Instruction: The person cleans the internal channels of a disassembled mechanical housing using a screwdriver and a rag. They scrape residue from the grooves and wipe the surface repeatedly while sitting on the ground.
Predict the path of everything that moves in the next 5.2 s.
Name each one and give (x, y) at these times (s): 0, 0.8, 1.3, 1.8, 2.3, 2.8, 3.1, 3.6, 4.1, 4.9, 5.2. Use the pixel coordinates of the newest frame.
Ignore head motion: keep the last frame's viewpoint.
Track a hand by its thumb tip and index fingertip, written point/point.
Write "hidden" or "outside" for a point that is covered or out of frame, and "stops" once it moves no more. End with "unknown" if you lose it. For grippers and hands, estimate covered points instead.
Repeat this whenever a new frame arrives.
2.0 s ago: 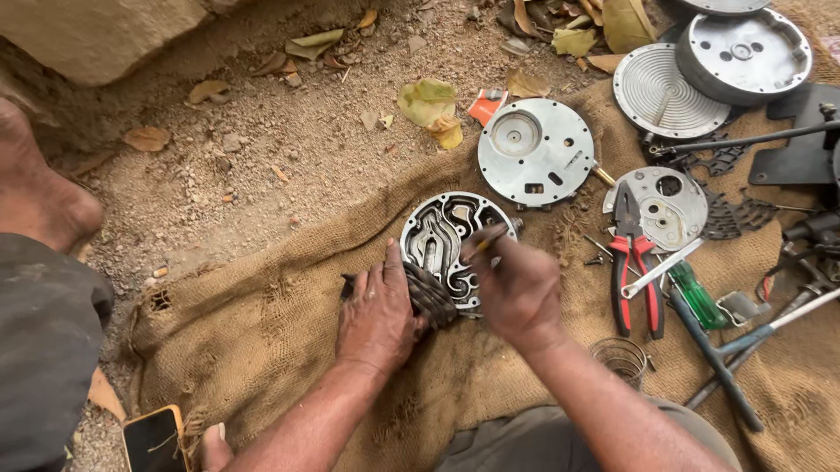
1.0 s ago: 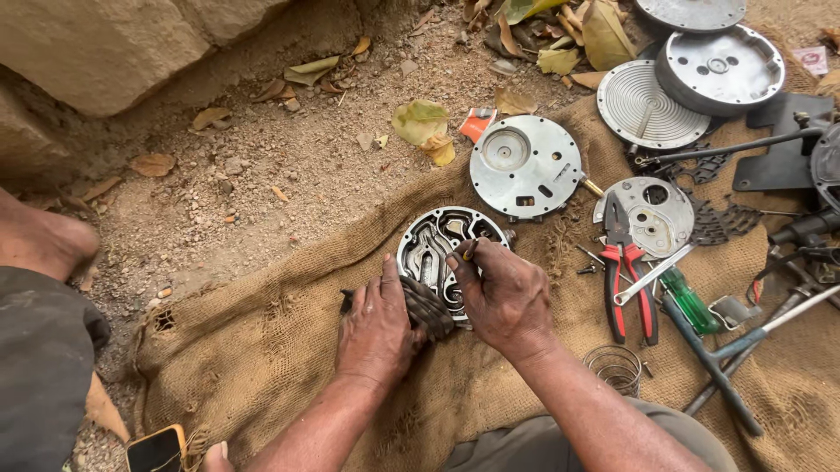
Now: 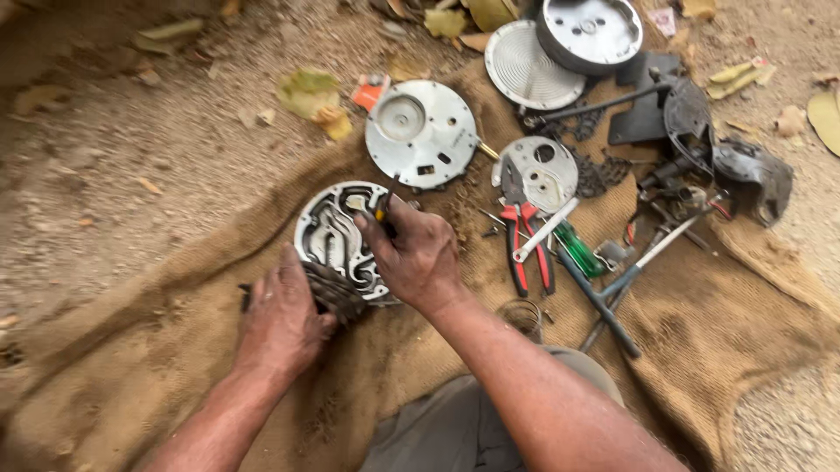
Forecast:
dark checked rag: (328, 291) (327, 303) (337, 299) (333, 302) (332, 298) (328, 303) (337, 301) (344, 301) (342, 306) (346, 312) (341, 301)
yellow-handled screwdriver: (381, 211) (439, 203) (410, 214) (351, 249) (406, 194) (427, 196) (424, 196) (447, 179) (420, 195) (409, 210) (383, 203)
left hand: (337, 321)/(282, 240) (321, 322)/(287, 277) (306, 305)/(295, 272) (315, 307)/(292, 271) (312, 308)/(294, 273) (324, 321)/(292, 273) (301, 302)/(298, 276) (342, 322)/(294, 262) (334, 316)/(291, 258) (337, 334)/(303, 277) (338, 324)/(284, 255)
right hand: (361, 218)/(373, 222) (420, 195)/(418, 209) (384, 212)/(389, 220) (349, 247)/(350, 244) (385, 207)/(390, 222) (412, 182)/(410, 188) (399, 197)/(398, 199) (426, 176)/(416, 183) (417, 185)/(408, 180) (385, 203)/(387, 198) (370, 216)/(371, 209)

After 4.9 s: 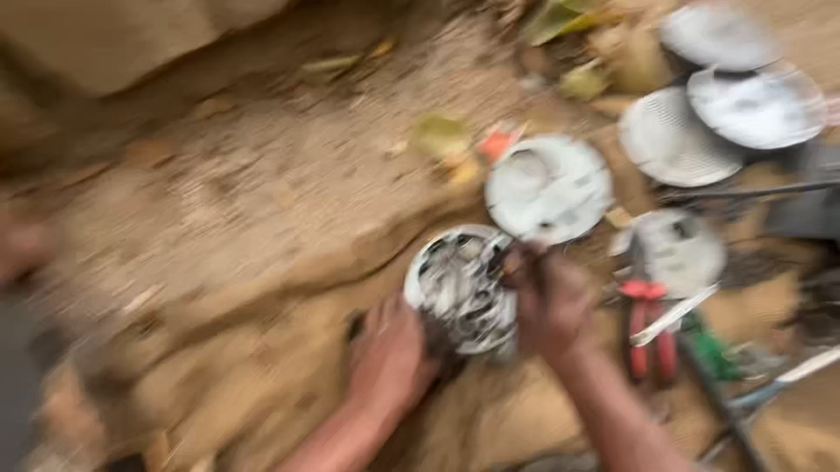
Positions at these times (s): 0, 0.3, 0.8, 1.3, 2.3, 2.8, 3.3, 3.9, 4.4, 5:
dark checked rag: (434, 344) (429, 327) (368, 323) stops
yellow-handled screwdriver: (528, 258) (502, 247) (524, 246) (504, 233) (509, 230) (522, 235) (485, 221) (495, 239) (456, 174) (558, 208)
red and black pliers: (644, 295) (644, 295) (644, 295) (647, 301) (559, 298) (575, 258) (589, 315) (532, 267) (536, 267) (510, 249)
left hand: (425, 364)/(401, 300) (430, 356)/(390, 276) (538, 263)/(514, 246) (526, 256)/(493, 265) (536, 250)/(511, 256) (504, 268)/(499, 262) (499, 228)/(474, 251) (502, 257)/(485, 267) (490, 183)/(488, 173) (666, 241)/(640, 230)
right hand: (505, 247)/(507, 243) (488, 257)/(490, 250) (500, 284)/(505, 262) (619, 332)/(662, 261) (552, 339)/(592, 251) (596, 366)/(570, 258) (568, 369)/(605, 306) (556, 344)/(541, 265) (521, 312)/(550, 269) (509, 304)/(537, 263)

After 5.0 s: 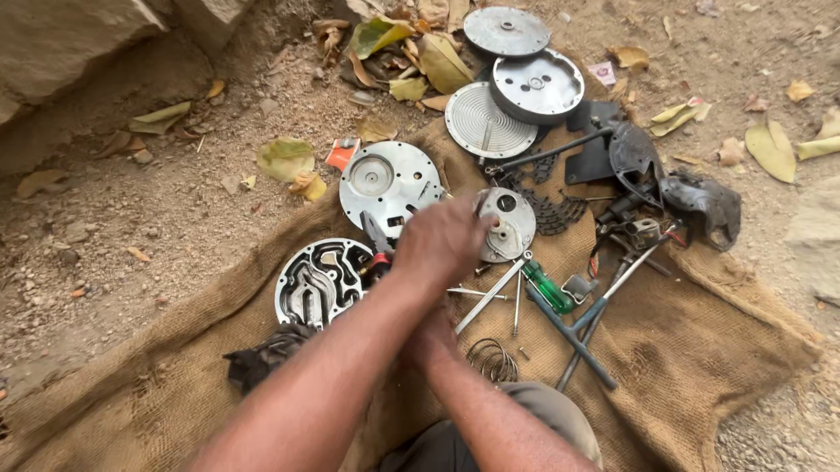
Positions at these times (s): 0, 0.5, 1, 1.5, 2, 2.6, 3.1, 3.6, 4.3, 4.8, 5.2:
yellow-handled screwdriver: (393, 215) (465, 219) stops
red and black pliers: (382, 258) (385, 266) (390, 263) (381, 260) (404, 253) (432, 245) stops
slim silver wrench: (491, 294) (514, 284) (499, 276) (479, 266) stops
thin metal rod tool: (517, 302) (517, 302) (517, 302) hidden hidden (365, 274) (353, 274) (365, 276) (367, 269) (368, 260) (373, 258)
left hand: (488, 221)/(473, 216) (503, 301)/(498, 302) (499, 264)/(498, 252) (531, 319)/(535, 318) (404, 206)/(395, 216) (345, 258)/(350, 258) (330, 245)/(343, 247) (347, 247)/(358, 254) (357, 244)/(364, 251) (355, 248)/(366, 249) (357, 245)/(360, 238)
right hand: (389, 308)/(405, 265) (385, 306)/(399, 259) (387, 301)/(396, 252) (378, 298)/(392, 251) (395, 281)/(416, 245) (361, 293)/(363, 281) (362, 291)/(364, 293) (359, 289)/(372, 287) (363, 278)/(377, 277) (366, 271)/(366, 280) (383, 262)/(379, 278)

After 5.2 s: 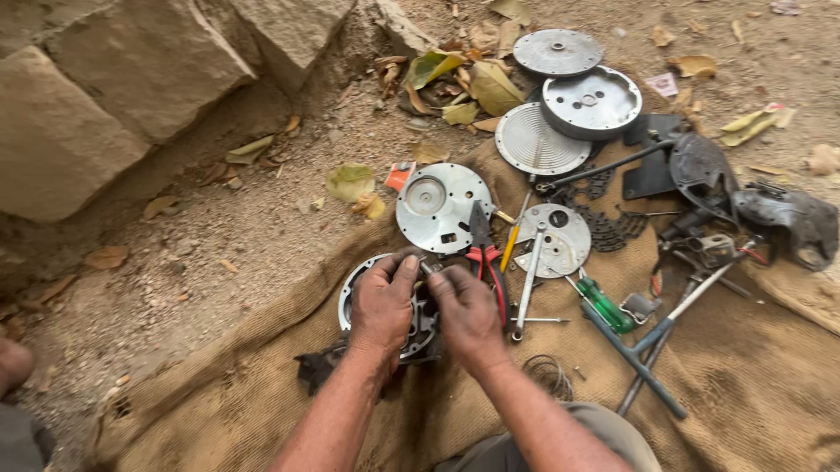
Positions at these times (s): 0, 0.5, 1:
round metal housing with channels: (391, 305) (389, 305) (372, 305)
dark checked rag: (327, 368) (367, 369) (345, 360)
thin metal rod tool: (428, 270) (438, 272) (448, 293)
left hand: (414, 256)/(416, 251) (373, 322)/(320, 313) (328, 318)/(319, 317)

